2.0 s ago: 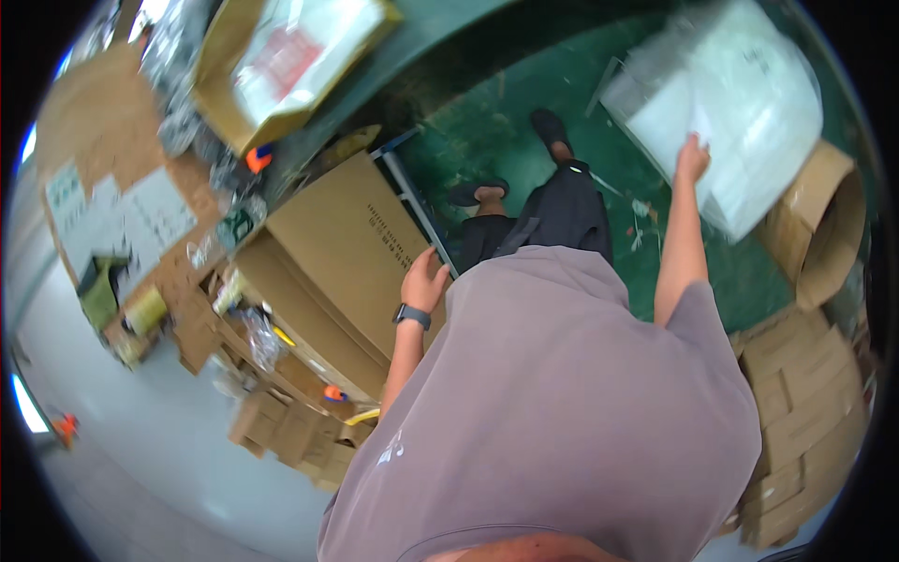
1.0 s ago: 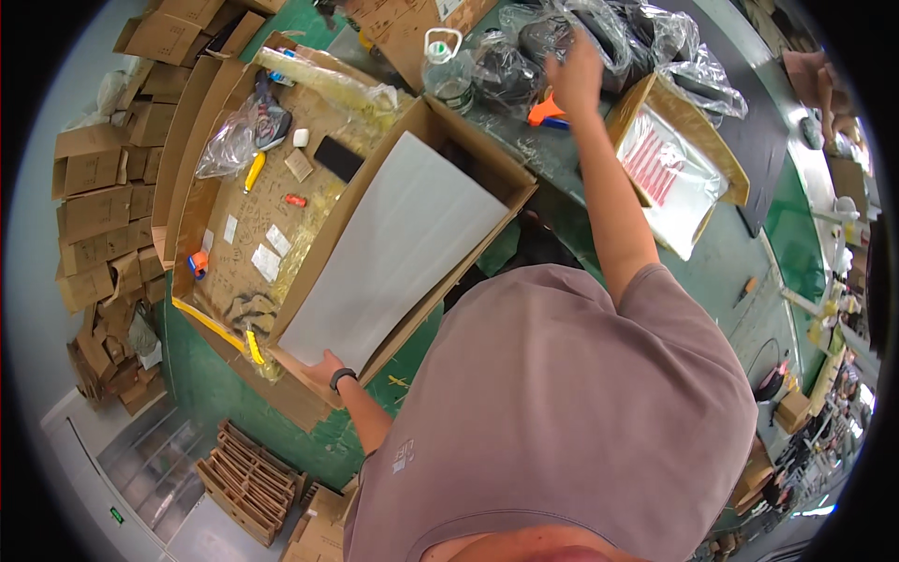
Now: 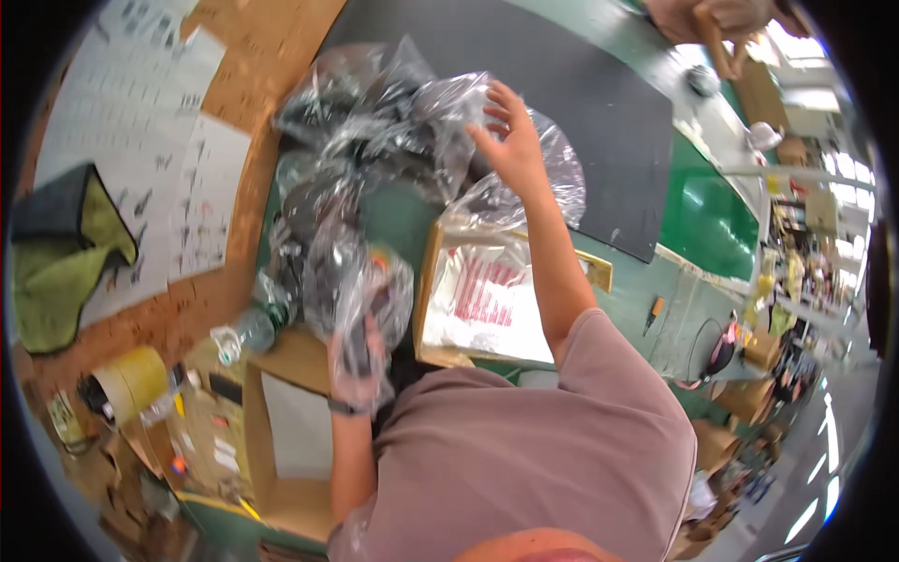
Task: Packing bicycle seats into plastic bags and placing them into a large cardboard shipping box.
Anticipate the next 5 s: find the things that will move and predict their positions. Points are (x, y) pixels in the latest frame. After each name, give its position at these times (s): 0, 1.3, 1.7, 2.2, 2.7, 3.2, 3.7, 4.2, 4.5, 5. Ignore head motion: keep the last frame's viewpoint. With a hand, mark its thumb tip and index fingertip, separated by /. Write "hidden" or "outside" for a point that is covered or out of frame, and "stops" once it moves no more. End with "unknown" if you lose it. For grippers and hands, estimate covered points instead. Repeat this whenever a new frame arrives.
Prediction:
bagged black bicycle seat: (358, 302) (499, 390) (542, 402) (549, 359) (514, 329) (493, 336) (487, 341) (462, 325) (488, 322) (540, 370)
knotted bag of small parts: hidden hidden hidden hidden hidden (679, 21) (640, 78) (692, 216) (690, 294) (693, 305)
left hand: (338, 327)/(367, 312) (488, 417)/(502, 413) (541, 425)/(551, 413) (563, 386)/(550, 372) (533, 357)/(487, 345) (518, 360)/(478, 356) (514, 366)/(476, 365) (493, 364)/(471, 345) (505, 350)/(473, 338) (551, 404)/(531, 391)
right hand: (479, 132)/(492, 96) (808, 262)/(797, 238) (806, 248)/(795, 226) (793, 200)/(781, 178) (732, 131)/(721, 129) (693, 72)/(695, 74) (658, 77)/(661, 81) (700, 225)/(699, 229) (695, 307)/(695, 308) (644, 251)/(649, 238)

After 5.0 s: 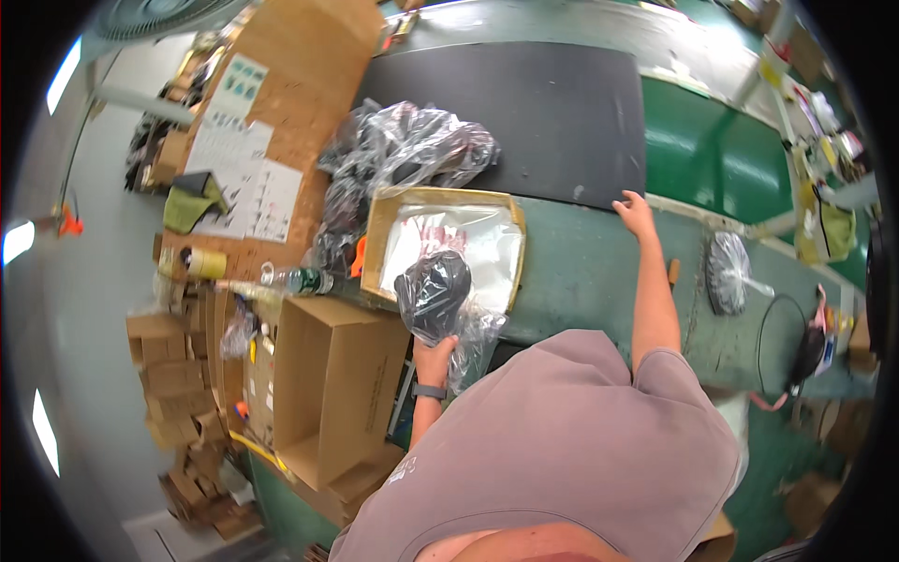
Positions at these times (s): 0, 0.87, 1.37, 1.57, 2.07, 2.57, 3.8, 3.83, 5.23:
bagged black bicycle seat: (435, 295) (416, 389) (413, 358) (410, 354) (291, 362) (260, 409) (344, 430) (348, 431) (329, 419)
yellow-handled hammer: (442, 34) (551, 78) (622, 174) (701, 246) (698, 284) stops
left hand: (453, 336)/(436, 320) (439, 413)/(434, 406) (423, 392)/(418, 384) (417, 388)/(410, 378) (335, 392)/(307, 380) (279, 405)/(287, 394) (342, 424)/(346, 424) (347, 420)/(351, 421) (282, 235)/(315, 223)
right hand: (617, 200)/(627, 188) (548, 78)/(589, 81) (603, 195)/(619, 195) (687, 266)/(699, 259) (331, 396)/(336, 350) (286, 281)/(295, 268) (342, 401)/(348, 400) (346, 403)/(351, 401) (311, 218)/(303, 193)

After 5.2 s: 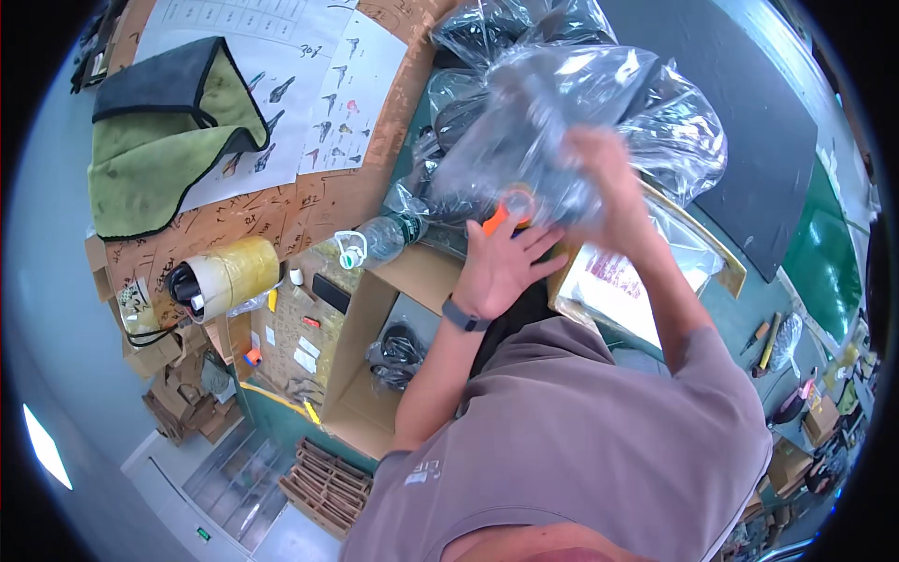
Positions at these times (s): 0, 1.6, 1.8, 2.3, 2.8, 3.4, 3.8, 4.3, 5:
bagged black bicycle seat: (517, 138) (444, 298) (428, 345) (424, 334) stops
bagged black bicycle seat: hidden (426, 275) (425, 299) stops
bagged black bicycle seat: hidden (367, 268) (367, 268) (538, 58) (385, 247) (378, 384) (440, 304) (447, 291) (456, 275)
bagged brown bicycle seat: hidden (349, 279) (349, 279) (349, 279) (349, 279) (483, 129) (438, 256) (439, 365) (387, 452)
bagged brown bicycle seat: (681, 140) (681, 140) (681, 140) (681, 140) (681, 140) (681, 140) (681, 140) (681, 140) (665, 102)
left hand: (470, 218)/(536, 201) (408, 322)/(396, 310) (419, 378)/(404, 370) (429, 322)/(414, 305) (474, 261)/(497, 238) (429, 408)/(413, 395) (441, 285)/(443, 278) (440, 384)/(451, 358) (415, 484)/(414, 458)
right hand: (555, 207)/(562, 152) (465, 292)/(470, 286) (425, 346)/(422, 340) (561, 62)/(550, 48) (559, 240)/(513, 209) (537, 138)/(533, 87) (582, 208)/(592, 191) (565, 374)/(555, 343) (661, 104)/(681, 80)

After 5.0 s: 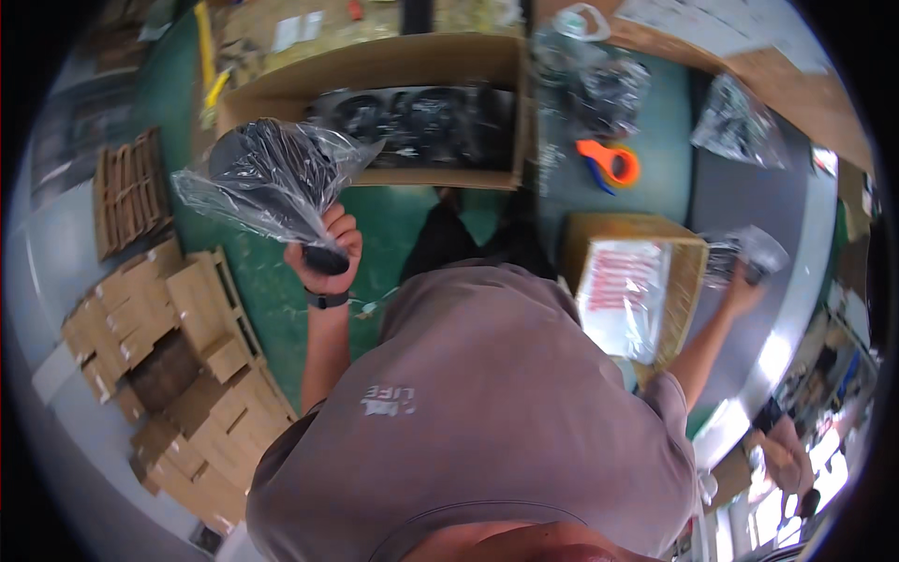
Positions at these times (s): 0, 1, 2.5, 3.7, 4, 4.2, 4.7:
bagged brown bicycle seat: (278, 180) (333, 123) hidden hidden hidden (313, 131) (313, 131)
bagged brown bicycle seat: (744, 257) (366, 142) hidden hidden hidden (360, 133) (360, 133)
bagged brown bicycle seat: (608, 96) hidden (644, 82) (656, 58) (630, 107) (636, 86) (427, 101)
bagged brown bicycle seat: (737, 124) (737, 124) (747, 128) (737, 175) (737, 168) (725, 160) (612, 157)
orange tape dispenser: (611, 164) (611, 164) (611, 164) (601, 153) (589, 164) (589, 164) hidden
left hand: (289, 248)/(317, 214) (347, 154)/(340, 144) (669, 72)/(661, 37) (650, 97)/(642, 73) (603, 132)/(606, 82) (639, 123)/(628, 124) (422, 151)/(419, 123)
right hand: (743, 255)/(761, 265) (360, 112)/(392, 100) (739, 146)/(761, 129) (606, 165)/(615, 171) (724, 190)/(745, 202) (699, 175)/(723, 191) (615, 220)/(631, 172)

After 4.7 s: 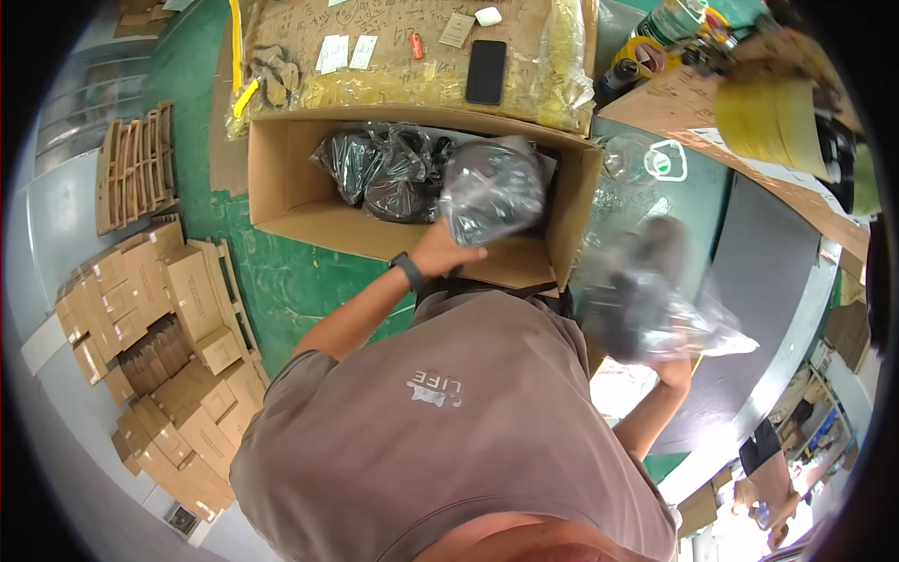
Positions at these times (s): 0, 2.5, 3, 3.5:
left hand: (485, 253)/(481, 213) (466, 443)/(466, 434) (484, 451)/(484, 442) (492, 462)/(494, 454)
right hand: (637, 349)/(659, 303) (447, 452)/(449, 444) (462, 473)/(462, 467) (462, 497)/(465, 495)

